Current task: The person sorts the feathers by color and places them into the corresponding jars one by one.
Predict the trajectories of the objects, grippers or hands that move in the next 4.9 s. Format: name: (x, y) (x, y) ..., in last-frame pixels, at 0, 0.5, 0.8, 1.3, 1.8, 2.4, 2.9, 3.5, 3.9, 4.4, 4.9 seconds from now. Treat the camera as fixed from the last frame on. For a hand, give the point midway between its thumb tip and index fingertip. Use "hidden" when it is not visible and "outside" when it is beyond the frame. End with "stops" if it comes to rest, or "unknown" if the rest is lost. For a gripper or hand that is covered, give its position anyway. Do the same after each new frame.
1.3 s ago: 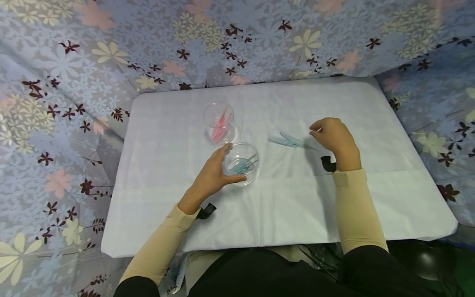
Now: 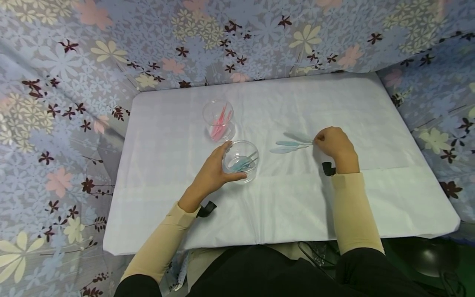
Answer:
light blue feather: (298, 138) (272, 129) (246, 147) (239, 158) hidden hidden hidden hidden hidden hidden hidden
pale blue feather: (284, 150) (284, 150) (284, 150) (284, 150) (284, 150) (284, 150) (284, 150) (284, 150) (283, 149) (268, 133) (235, 153)
right hand: (319, 141) (298, 130) (272, 143) (257, 155) (253, 160) (250, 160) (289, 135) (304, 148) (306, 149) (292, 135) (260, 150)

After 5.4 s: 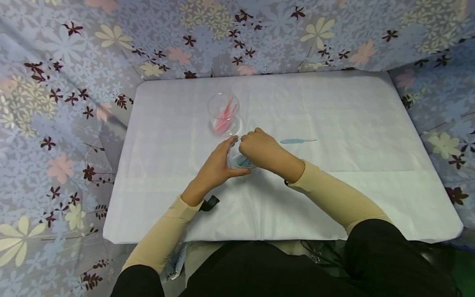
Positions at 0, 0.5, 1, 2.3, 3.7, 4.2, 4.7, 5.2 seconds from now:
clear plastic jar for blue feathers: (240, 158) (241, 158) (246, 157) (246, 157) (240, 159) (239, 159) (239, 158) (189, 134)
light blue feather: (295, 141) (295, 141) (295, 141) (284, 121) hidden hidden hidden hidden
left hand: (249, 153) (250, 153) (249, 154) (250, 154) (250, 153) (250, 153) (243, 155) (191, 132)
right hand: (253, 158) (253, 161) (296, 127) (307, 126) (251, 156) (248, 160) (246, 144) (273, 120)

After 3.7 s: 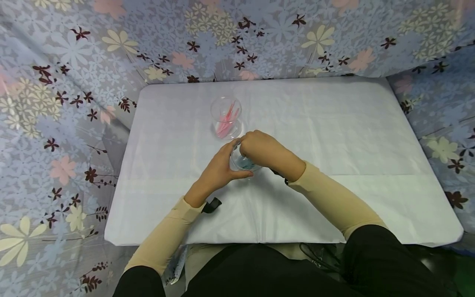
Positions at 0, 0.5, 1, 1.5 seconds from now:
clear plastic jar for blue feathers: (242, 161) (241, 161) (241, 160) (192, 137)
left hand: (252, 155) (252, 156) (245, 157) (195, 135)
right hand: (253, 158) (250, 163) (249, 147) (276, 123)

